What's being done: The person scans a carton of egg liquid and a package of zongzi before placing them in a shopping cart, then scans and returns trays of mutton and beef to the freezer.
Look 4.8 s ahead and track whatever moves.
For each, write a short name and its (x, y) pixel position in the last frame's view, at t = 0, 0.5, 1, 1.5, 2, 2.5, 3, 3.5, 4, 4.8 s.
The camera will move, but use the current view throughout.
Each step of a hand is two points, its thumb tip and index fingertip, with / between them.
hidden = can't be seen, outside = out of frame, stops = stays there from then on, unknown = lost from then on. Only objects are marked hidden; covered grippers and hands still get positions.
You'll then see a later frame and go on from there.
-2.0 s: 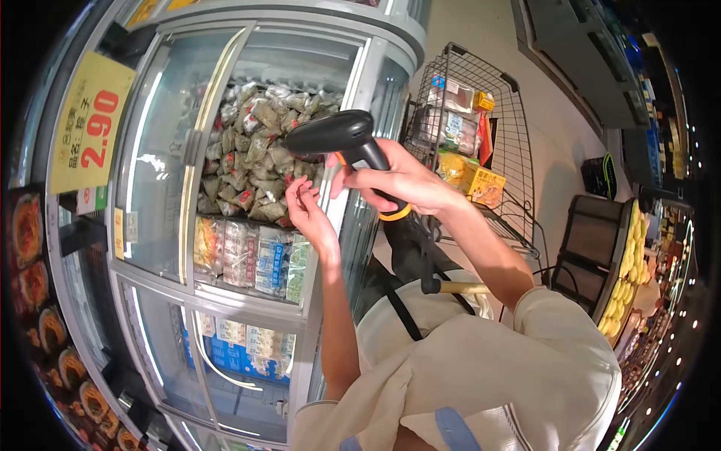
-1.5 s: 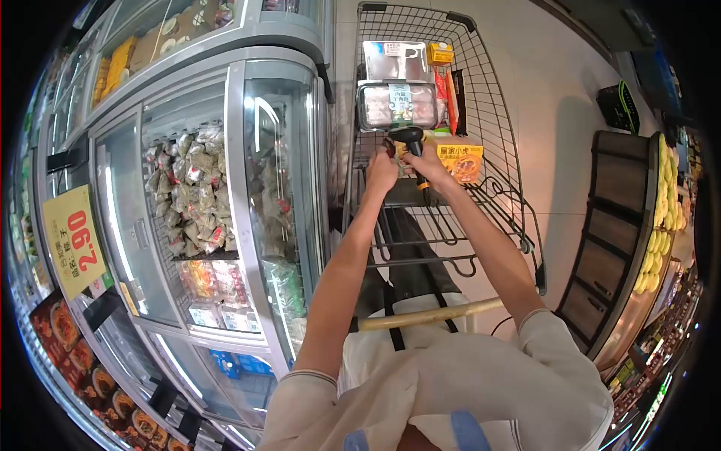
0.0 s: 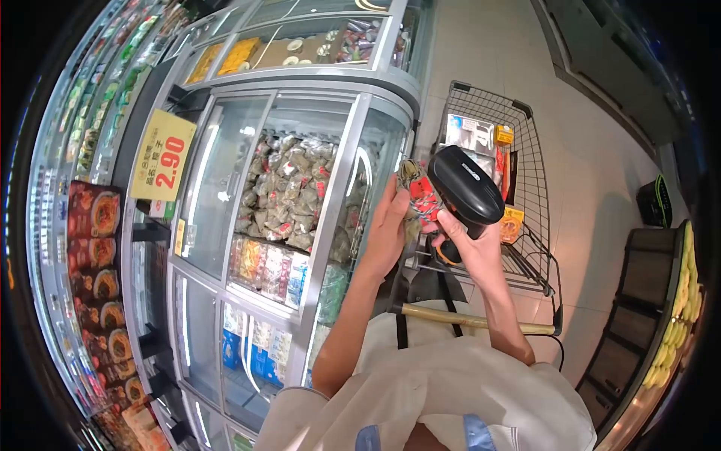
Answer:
black handheld barcode scanner: (464, 189) (339, 309) (282, 233) (269, 215) (284, 214) (264, 190) (481, 185) (461, 196) (463, 198) (491, 165)
leaf-wrapped zongzi with red label: (418, 192) (261, 278) (295, 277) (275, 244) (282, 228) hidden hidden hidden hidden hidden
leaf-wrapped zongzi with red label: hidden hidden hidden hidden hidden hidden hidden (448, 228) (450, 227) (470, 179)
left hand: (400, 191)/(407, 172) (239, 273)/(268, 257) (272, 264)/(295, 251) (275, 251)/(280, 247) (282, 232)/(276, 226) (267, 216)/(270, 208) (461, 195)/(460, 194) (453, 204)/(453, 203) (458, 205)/(451, 205) (473, 174)/(469, 175)
right hand: (440, 214)/(440, 190) (351, 340)/(348, 321) (279, 256)/(284, 245) (271, 229)/(273, 227) (286, 224)/(291, 223) (268, 210)/(266, 206) (479, 200)/(479, 198) (462, 208)/(465, 201) (464, 210)/(466, 204) (481, 180)/(487, 178)

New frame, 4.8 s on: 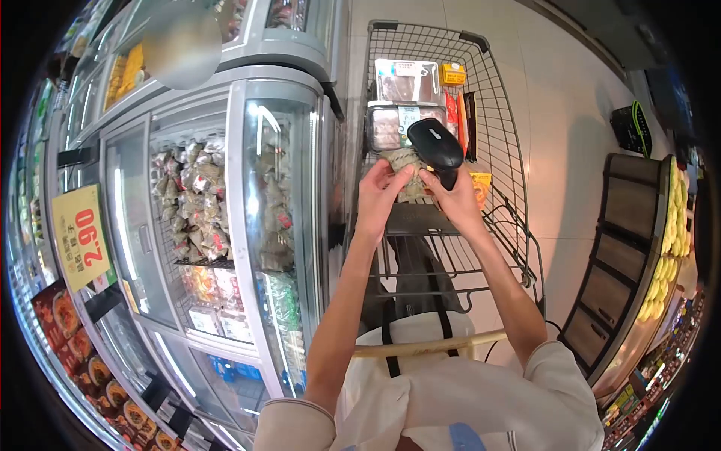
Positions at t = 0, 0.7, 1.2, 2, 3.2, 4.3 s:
black handheld barcode scanner: (436, 145) outside (171, 444) (204, 253) (224, 330) (568, 346)
leaf-wrapped zongzi with red label: (406, 173) (180, 429) (189, 409) (219, 271) hidden hidden
sliding glass freezer lid: (133, 225) (133, 225) (133, 225) (133, 225) (144, 241) (187, 236)
left hand: (407, 168)/(404, 165) (159, 427)/(161, 417) (166, 415)/(164, 384) (230, 275)/(220, 272) (161, 256)/(145, 253) (315, 327)/(301, 312)
right hand: (422, 173)/(431, 164) outside outside/(179, 431) (212, 264)/(215, 261) (247, 357)/(238, 340) (565, 354)/(577, 346)

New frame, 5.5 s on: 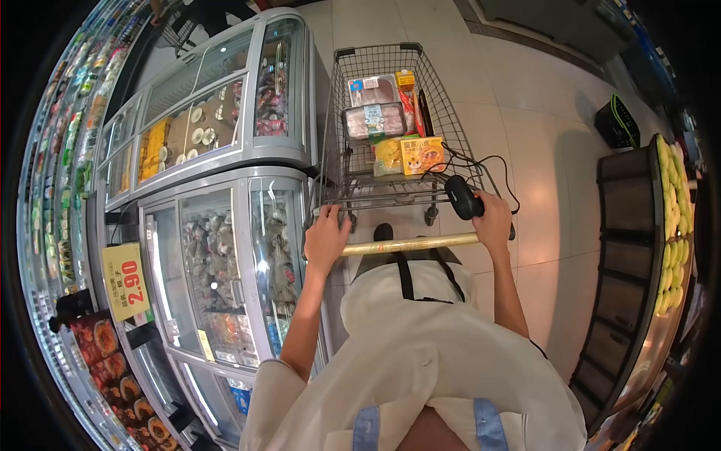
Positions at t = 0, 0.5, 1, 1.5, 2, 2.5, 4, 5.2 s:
black handheld barcode scanner: (462, 197) (460, 116) (463, 67) (466, 35) (458, 7) outside outside outside
wire shopping cart with groceries: (400, 141) (395, 96) (395, 68) (395, 53) (387, 37) (377, 16) (317, 6) (264, 9)
left hand: (347, 218)/(338, 207) (363, 143)/(354, 134) (380, 96)/(371, 93) (395, 76)/(394, 66) (396, 46)/(397, 41) (397, 11)/(392, 8) outside outside
right hand: (478, 214)/(478, 194) (475, 131)/(474, 115) (479, 77)/(477, 65) (479, 42)/(476, 32) (471, 14)/(469, 6) outside outside outside

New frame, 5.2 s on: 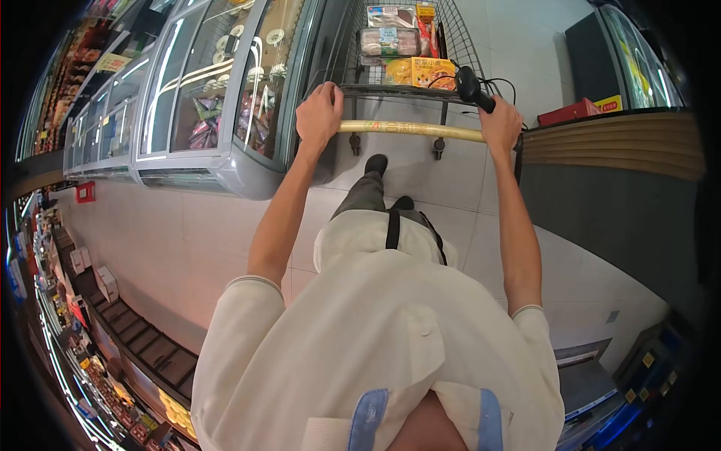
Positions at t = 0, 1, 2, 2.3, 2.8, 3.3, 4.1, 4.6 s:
black handheld barcode scanner: (471, 88) (446, 11) outside outside outside outside outside outside
wire shopping cart with groceries: (411, 59) outside outside outside outside outside outside outside
left hand: (337, 89)/(333, 91) (327, 13)/(323, 21) outside outside outside outside outside outside
right hand: (483, 107)/(493, 99) (456, 21)/(464, 18) outside outside outside outside outside outside

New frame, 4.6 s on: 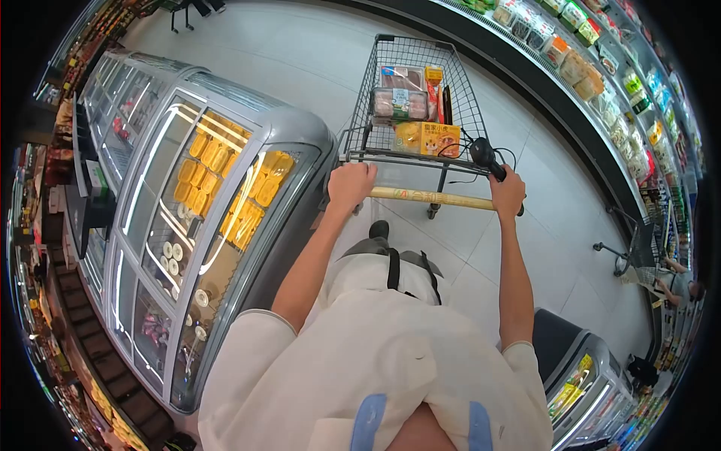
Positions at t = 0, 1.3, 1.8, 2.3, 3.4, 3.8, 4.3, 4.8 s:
black handheld barcode scanner: (484, 156) (406, 26) (355, 8) (309, 3) outside outside outside outside
wire shopping cart with groceries: (417, 122) (348, 32) (297, 26) (259, 26) (229, 13) (215, 13) (204, 15) (199, 12)
left hand: (372, 165)/(363, 173) (345, 68)/(343, 85) (305, 51)/(307, 66) (269, 45)/(273, 59) (226, 30)/(230, 40) (216, 25)/(218, 32) (206, 23)/(208, 30) (196, 25)/(200, 30)
right hand: (493, 175)/(502, 168) (421, 31)/(423, 26) (367, 7)/(370, 4) (321, 0)/outside outside outside outside outside

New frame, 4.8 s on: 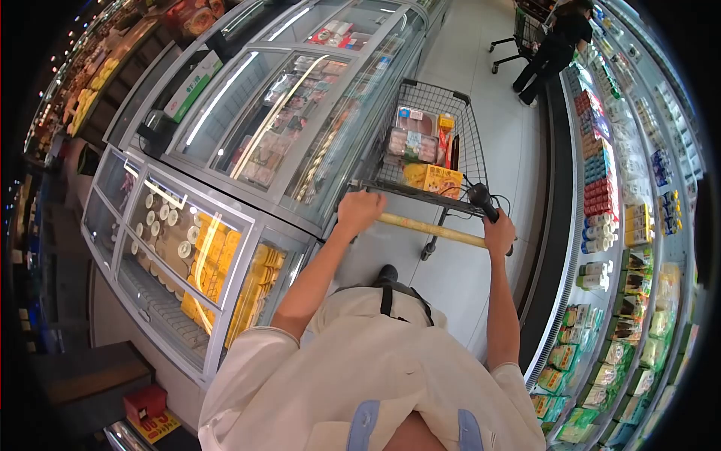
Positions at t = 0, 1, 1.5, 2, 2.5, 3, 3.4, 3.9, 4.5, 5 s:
black handheld barcode scanner: (481, 200) (484, 148) (488, 137) stops
wire shopping cart with groceries: (428, 159) (430, 108) (428, 104) (429, 106) (428, 106) stops
left hand: (382, 195)/(372, 206) (396, 134)/(386, 145) (387, 116)/(388, 113) (312, 117)/(301, 108) stops
right hand: (489, 217)/(495, 214) (490, 162)/(497, 159) (494, 149)/(500, 146) stops

